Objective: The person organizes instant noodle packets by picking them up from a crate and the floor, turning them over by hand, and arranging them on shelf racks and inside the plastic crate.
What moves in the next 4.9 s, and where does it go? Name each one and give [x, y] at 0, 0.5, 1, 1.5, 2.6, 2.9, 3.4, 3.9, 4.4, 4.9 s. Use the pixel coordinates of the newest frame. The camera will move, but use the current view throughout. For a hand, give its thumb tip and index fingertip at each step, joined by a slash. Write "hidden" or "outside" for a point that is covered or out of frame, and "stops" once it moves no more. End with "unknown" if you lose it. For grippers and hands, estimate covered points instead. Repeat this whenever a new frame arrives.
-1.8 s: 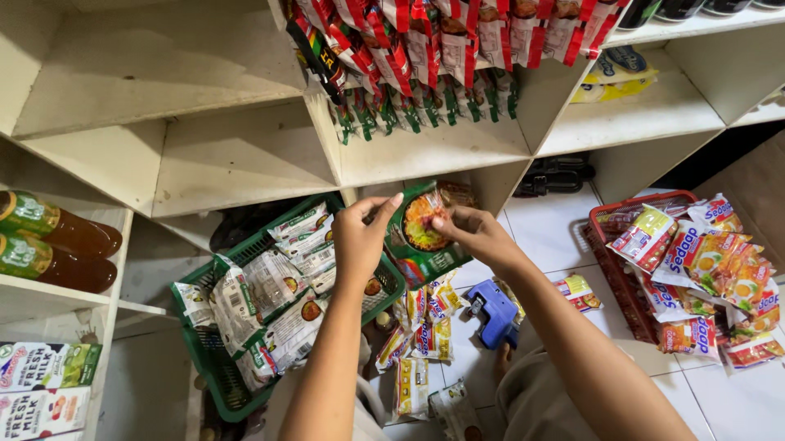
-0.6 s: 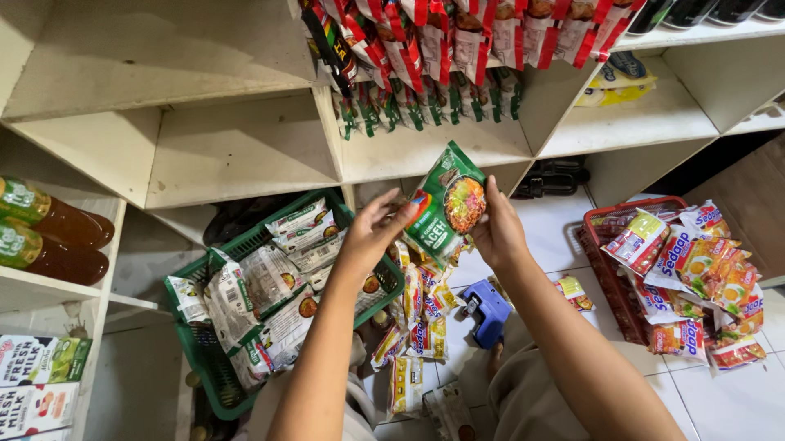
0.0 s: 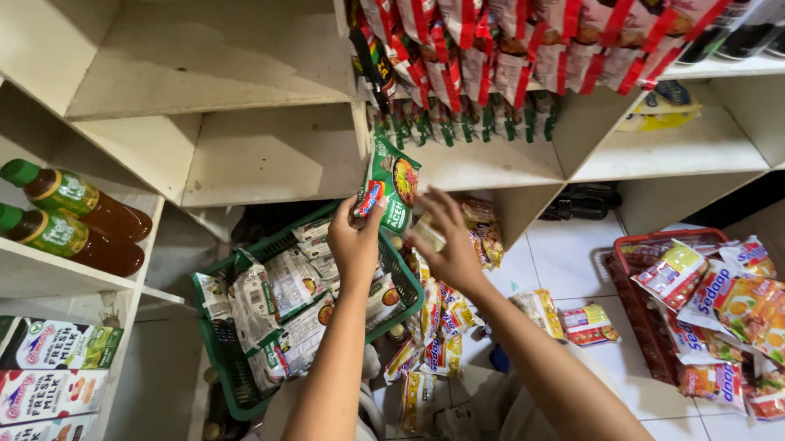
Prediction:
green Indomie Aceh noodle packet: [390, 186] [385, 163] [385, 152] [385, 155] stops
green Indomie Aceh noodle packet: [381, 299] [381, 299] [381, 299] [381, 299] [364, 306] [369, 280] [463, 248] [539, 258] [529, 260] [515, 245]
left hand: [381, 200]/[369, 194] [385, 195]/[369, 178] [377, 202]/[371, 164] [368, 212]/[368, 167] [357, 315]/[346, 282] [364, 288]/[351, 268] [435, 221]/[437, 212] [555, 232]/[549, 198] [464, 240]/[448, 216] [492, 240]/[485, 210]
right hand: [411, 233]/[421, 193] [386, 206]/[395, 171] [386, 192]/[396, 164] [387, 192]/[397, 163] [384, 312]/[370, 283] [384, 290]/[387, 262] [493, 227]/[474, 233] [565, 246]/[543, 248] [569, 252]/[547, 247] [540, 241]/[523, 230]

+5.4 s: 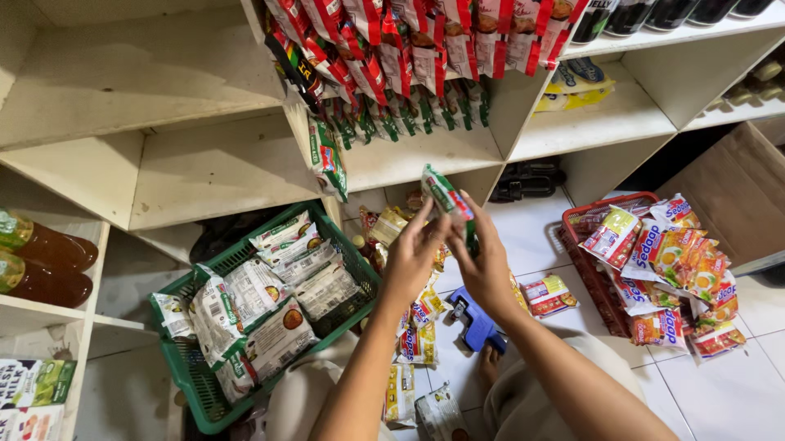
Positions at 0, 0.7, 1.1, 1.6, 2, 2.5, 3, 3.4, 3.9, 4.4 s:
green Indomie Aceh noodle packet: [449, 206] [422, 220] [413, 234] [420, 234] [422, 234] [427, 229] [426, 227] [373, 190] [354, 163] [348, 150]
left hand: [442, 219]/[426, 197] [378, 204]/[398, 209] [366, 202]/[392, 209] [379, 206]/[391, 208] [373, 206]/[395, 208] [376, 201]/[396, 202] [381, 215]/[388, 221] [351, 199]/[348, 185] [352, 189]/[343, 169] [350, 210]/[340, 163]
right hand: [450, 234]/[466, 198] [420, 250]/[409, 212] [458, 218]/[447, 206] [463, 209]/[449, 213] [461, 206]/[450, 205] [471, 198]/[457, 204] [472, 190]/[460, 192] [386, 249]/[389, 201] [363, 206]/[364, 168] [359, 194]/[358, 153]

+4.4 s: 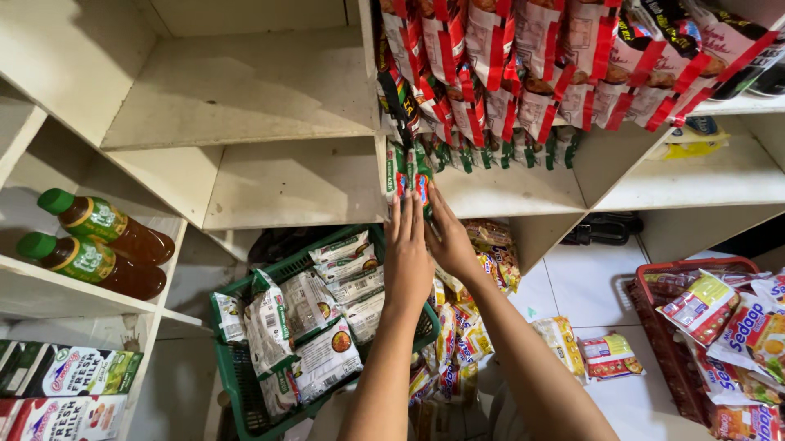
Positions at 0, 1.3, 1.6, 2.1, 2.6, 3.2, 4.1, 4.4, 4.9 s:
green Indomie Aceh noodle packet: [365, 315] [365, 315] [365, 315] [370, 316] [427, 286] [540, 299] [524, 269] stops
left hand: [416, 242]/[415, 194] [351, 267]/[344, 217] [345, 300]/[332, 269] [362, 326]/[355, 305] [409, 260]/[407, 256] [555, 307]/[558, 264] [485, 254]/[483, 246] [471, 243]/[475, 250] [470, 246]/[473, 249]
right hand: [426, 225]/[432, 184] [426, 238]/[430, 200] [383, 281]/[379, 260] [389, 320]/[378, 292] [451, 281]/[453, 262] [567, 290]/[554, 278] [562, 262]/[545, 262] [564, 266]/[555, 265] [569, 267]/[578, 273]

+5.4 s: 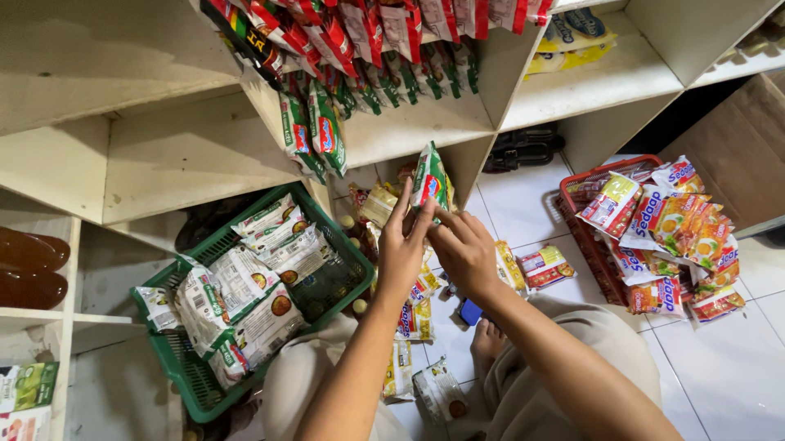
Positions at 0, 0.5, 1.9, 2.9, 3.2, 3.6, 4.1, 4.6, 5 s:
green Indomie Aceh noodle packet: [429, 184] [448, 191] [402, 203] [413, 215] [420, 215] [405, 200] [364, 163] [342, 131] [342, 124]
left hand: [430, 206]/[411, 180] [392, 206]/[410, 190] [354, 186]/[364, 187] [365, 192]/[377, 192] [368, 188]/[383, 184] [354, 188]/[371, 191] [336, 173]/[341, 164] [334, 158]/[330, 141] [339, 153]/[328, 139]
right hand: [433, 232]/[435, 227] [400, 246]/[395, 203] [453, 197]/[445, 196] [462, 189]/[448, 190] [467, 182]/[455, 185] [467, 182]/[464, 168] [364, 224]/[375, 173] [356, 172]/[357, 142] [352, 171]/[355, 136]

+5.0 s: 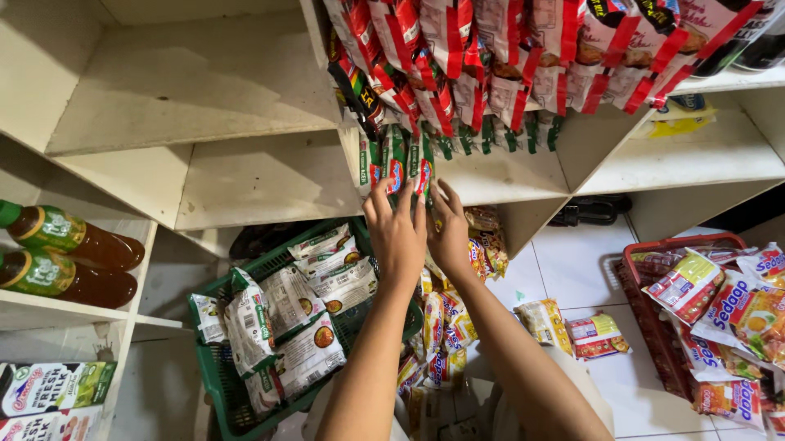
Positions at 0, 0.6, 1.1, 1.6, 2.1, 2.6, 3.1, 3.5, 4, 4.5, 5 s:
green Indomie Aceh noodle packet: [347, 288] [347, 288] [347, 288] [347, 288] [347, 288] [347, 288] [345, 297] [414, 283] [530, 289] [572, 281] [552, 283]
left hand: [419, 198]/[411, 182] [413, 204]/[404, 176] [418, 211]/[404, 178] [417, 213]/[402, 172] [332, 256]/[325, 225] [329, 302]/[317, 276] [345, 294]/[324, 278] [398, 248]/[388, 245] [543, 282]/[537, 243] [477, 267]/[457, 231] [554, 275]/[531, 226]
right hand: [423, 213]/[434, 180] [416, 214]/[424, 175] [419, 219]/[428, 175] [424, 228]/[437, 179] [383, 255]/[391, 217] [347, 299]/[330, 258] [349, 304]/[350, 283] [431, 260]/[427, 257] [562, 274]/[535, 261] [632, 277]/[597, 262] [596, 269]/[559, 259]

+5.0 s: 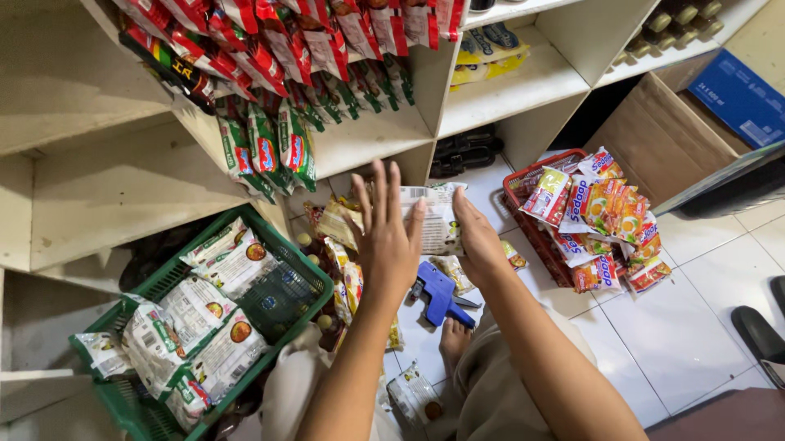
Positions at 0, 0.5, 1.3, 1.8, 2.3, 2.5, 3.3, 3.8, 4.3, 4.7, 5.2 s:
green Indomie Aceh noodle packet: [432, 218] [426, 207] [403, 207] [399, 213] [396, 220] [395, 218] [404, 225] [403, 210] [405, 217] [407, 214] [410, 211]
left hand: [421, 206]/[392, 167] [386, 199]/[380, 185] [381, 204]/[385, 197] [366, 195]/[374, 191] [348, 193]/[360, 198] [340, 190]/[358, 192] [356, 188]/[357, 181] [377, 214]/[367, 198] [370, 196]/[366, 193] [368, 195]/[371, 184] [364, 194]/[369, 195]
right hand: [461, 193]/[432, 195] [465, 189]/[442, 179] [419, 222]/[400, 184] [439, 198]/[440, 166] [444, 193]/[423, 202] [448, 191]/[424, 201] [408, 226]/[408, 213] [450, 190]/[439, 184] [445, 196]/[437, 192] [457, 191]/[444, 195] [461, 189]/[448, 193]

